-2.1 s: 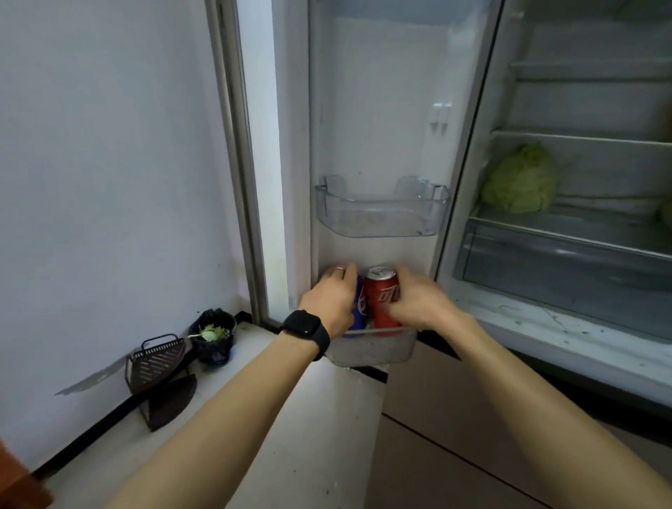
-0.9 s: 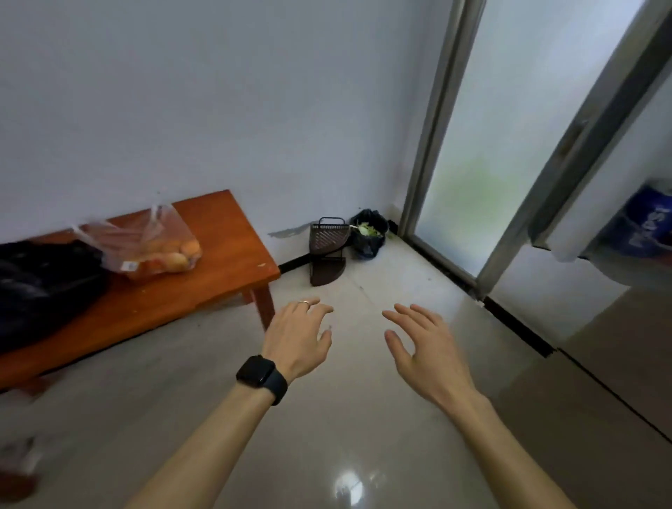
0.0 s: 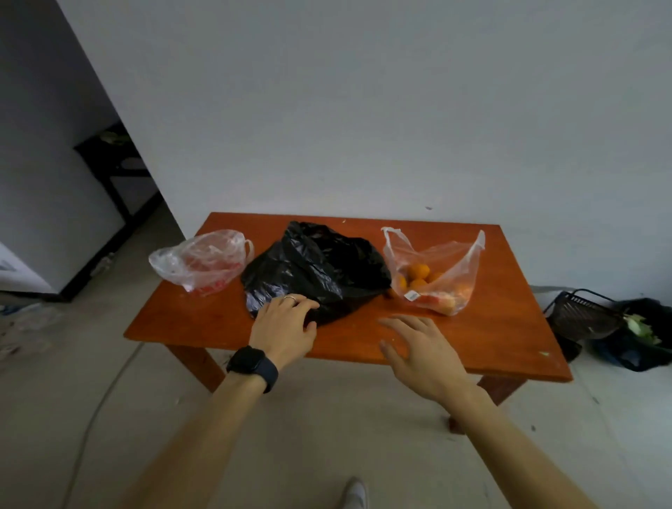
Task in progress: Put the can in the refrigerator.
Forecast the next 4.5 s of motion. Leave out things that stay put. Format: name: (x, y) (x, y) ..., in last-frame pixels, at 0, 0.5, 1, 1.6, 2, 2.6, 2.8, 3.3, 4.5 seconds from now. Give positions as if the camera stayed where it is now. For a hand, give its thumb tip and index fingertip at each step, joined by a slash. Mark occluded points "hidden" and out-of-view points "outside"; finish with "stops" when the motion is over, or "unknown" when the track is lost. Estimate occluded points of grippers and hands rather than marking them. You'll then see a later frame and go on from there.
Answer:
red Coca-Cola can: hidden hidden (300, 249) (298, 247) (311, 258) (297, 235) (294, 220) (376, 234) hidden
red Coca-Cola can: hidden hidden hidden (294, 282) (291, 306) (299, 262) (300, 243) (411, 283) hidden
black plastic bag: (313, 271) (313, 271) (306, 279) (300, 271) (303, 281) (298, 268) stops
left hand: (316, 319)/(318, 299) (320, 254)/(323, 244) (275, 281)/(282, 269) (282, 253)/(287, 249) (302, 264)/(315, 247) (294, 246)/(308, 226) (294, 229)/(304, 210) (367, 219)/(379, 226) unknown
right hand: (382, 339)/(379, 315) (349, 270)/(352, 261) (329, 276)/(331, 290) (300, 278)/(303, 270) (288, 311)/(298, 301) (285, 267)/(314, 256) (290, 244)/(321, 237) (402, 281)/(415, 298) unknown

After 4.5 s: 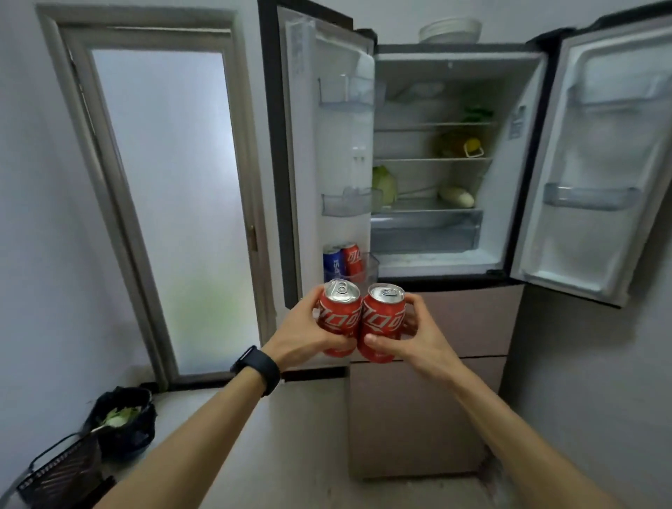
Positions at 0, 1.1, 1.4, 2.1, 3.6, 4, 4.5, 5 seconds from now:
red Coca-Cola can: (339, 317) (328, 182) (334, 180) (330, 182) hidden hidden hidden hidden
red Coca-Cola can: (382, 322) (357, 179) (362, 179) (357, 179) hidden hidden hidden hidden
left hand: (354, 344)/(341, 289) (345, 185)/(320, 163) (351, 176)/(326, 142) (345, 184)/(325, 160) unknown
right hand: (367, 344)/(388, 294) (355, 183)/(360, 164) (361, 183)/(363, 162) (354, 183)/(359, 176) outside unknown

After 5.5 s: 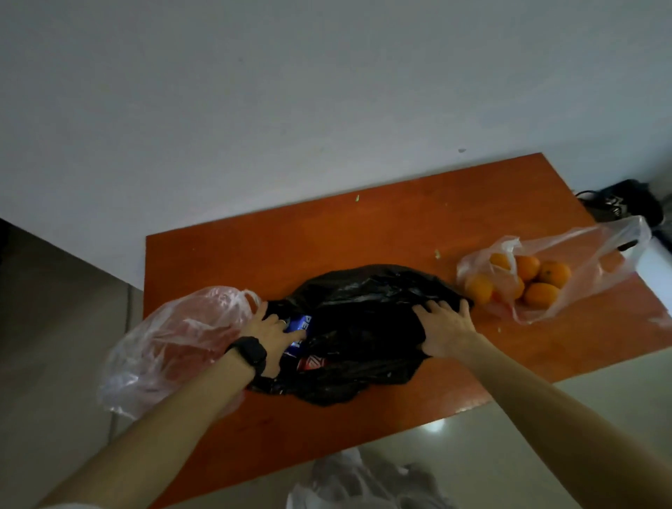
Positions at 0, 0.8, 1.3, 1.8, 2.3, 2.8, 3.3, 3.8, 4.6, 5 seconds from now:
blue Pepsi can: (297, 330) (307, 310) (304, 335) (306, 335) (311, 335) (358, 316) (382, 294) (571, 347) hidden hidden
red Coca-Cola can: (312, 363) (343, 374) (322, 368) (326, 375) (321, 365) (390, 325) (393, 354) outside hidden hidden
black plastic bag: (355, 333) (361, 325) (356, 327) (362, 339) (385, 328) (385, 328) (385, 328) (385, 328) hidden hidden
left hand: (278, 361)/(301, 327) (323, 322)/(295, 303) (285, 346)/(322, 305) (294, 357)/(306, 304) (305, 355)/(313, 298) (362, 335)/(348, 304) (386, 307)/(374, 275) (577, 345)/(569, 280) unknown
right hand: (418, 343)/(413, 305) (346, 374)/(349, 350) (331, 418)/(310, 355) (345, 414)/(355, 365) (332, 395)/(337, 352) (380, 348)/(405, 316) (377, 359)/(397, 344) (671, 435)/outside unknown

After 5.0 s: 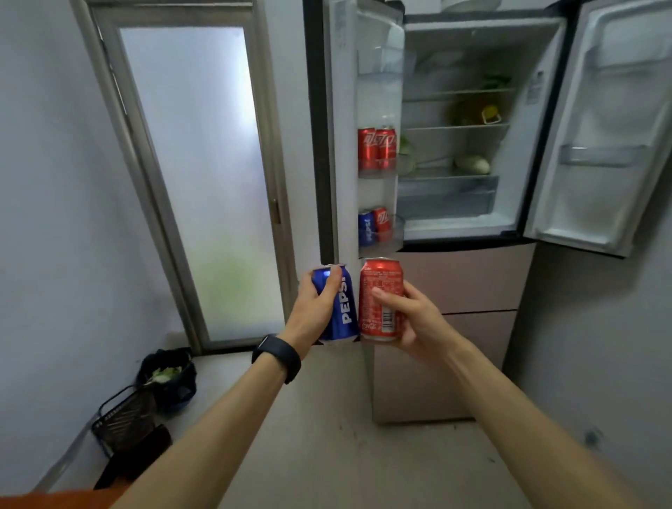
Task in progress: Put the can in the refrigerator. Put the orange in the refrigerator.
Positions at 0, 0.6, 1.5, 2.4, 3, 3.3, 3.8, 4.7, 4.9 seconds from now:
blue Pepsi can: (336, 303) (378, 120) (401, 17) (390, 48) (391, 42) (394, 41) (423, 33) hidden hidden
red Coca-Cola can: (381, 299) (431, 129) (410, 25) (392, 53) (391, 49) (401, 45) (401, 45) hidden hidden
left hand: (339, 268)/(332, 272) (391, 120)/(372, 101) (405, 8)/outside (377, 63)/(361, 49) (371, 48)/(362, 22) (379, 41)/(364, 19) (373, 82)/(362, 63) outside outside
right hand: (369, 297)/(368, 281) (419, 131)/(432, 114) (403, 21)/(416, 9) (392, 61)/(397, 61) (391, 51)/(398, 51) (411, 37)/(408, 47) (421, 72)/(413, 63) outside outside

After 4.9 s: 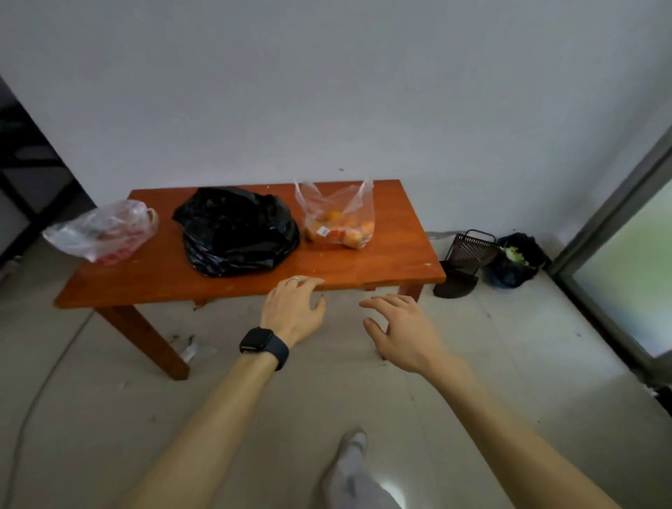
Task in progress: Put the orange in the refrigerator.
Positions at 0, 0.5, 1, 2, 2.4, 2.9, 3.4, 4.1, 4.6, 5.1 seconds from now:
clear plastic bag of oranges: (336, 217) (336, 217) (330, 213) (339, 232) (340, 232) (341, 213) (336, 232) (340, 231) (334, 213) (334, 213)
orange: (332, 216) (332, 216) (332, 216) (332, 216) (332, 216) (332, 216) (335, 224) (336, 224) (343, 183) (436, 198)
orange: hidden hidden (347, 223) (347, 223) (347, 223) (347, 223) (349, 228) (348, 226) (367, 193) (465, 227)
left hand: (322, 300)/(322, 278) (310, 219)/(314, 211) (324, 203)/(331, 204) (312, 227)/(332, 206) (316, 227)/(334, 207) (332, 202)/(338, 200) (337, 212)/(335, 221) (325, 226)/(345, 215) (346, 189)/(349, 178) (439, 207)/(449, 189)
right hand: (364, 317)/(361, 301) (339, 232)/(342, 227) (347, 195)/(346, 194) (354, 242)/(367, 218) (353, 239)/(368, 224) (369, 199)/(370, 201) (361, 215)/(362, 227) (344, 228)/(348, 218) (359, 192)/(374, 189) (461, 223)/(481, 223)

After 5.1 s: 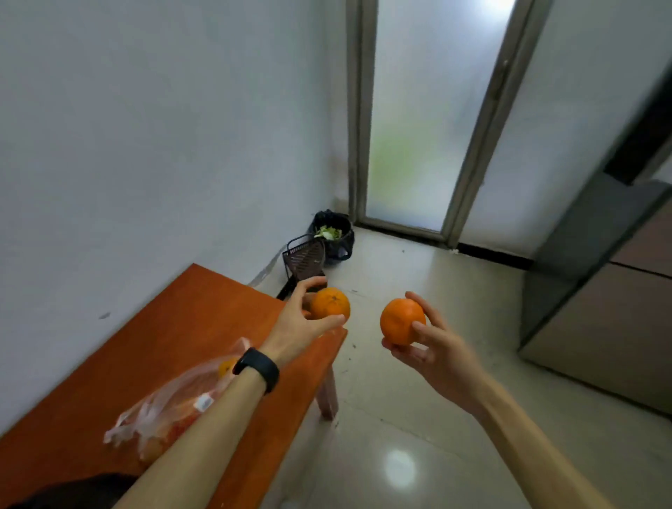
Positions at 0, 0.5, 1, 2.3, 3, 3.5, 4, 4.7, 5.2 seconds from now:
orange: (330, 305) (641, 316) outside outside outside stops
orange: (402, 321) outside outside outside outside stops
left hand: (346, 316)/(330, 281) (666, 344)/(659, 298) outside outside outside outside outside outside outside
right hand: (406, 329)/(401, 297) outside outside outside outside outside outside outside outside

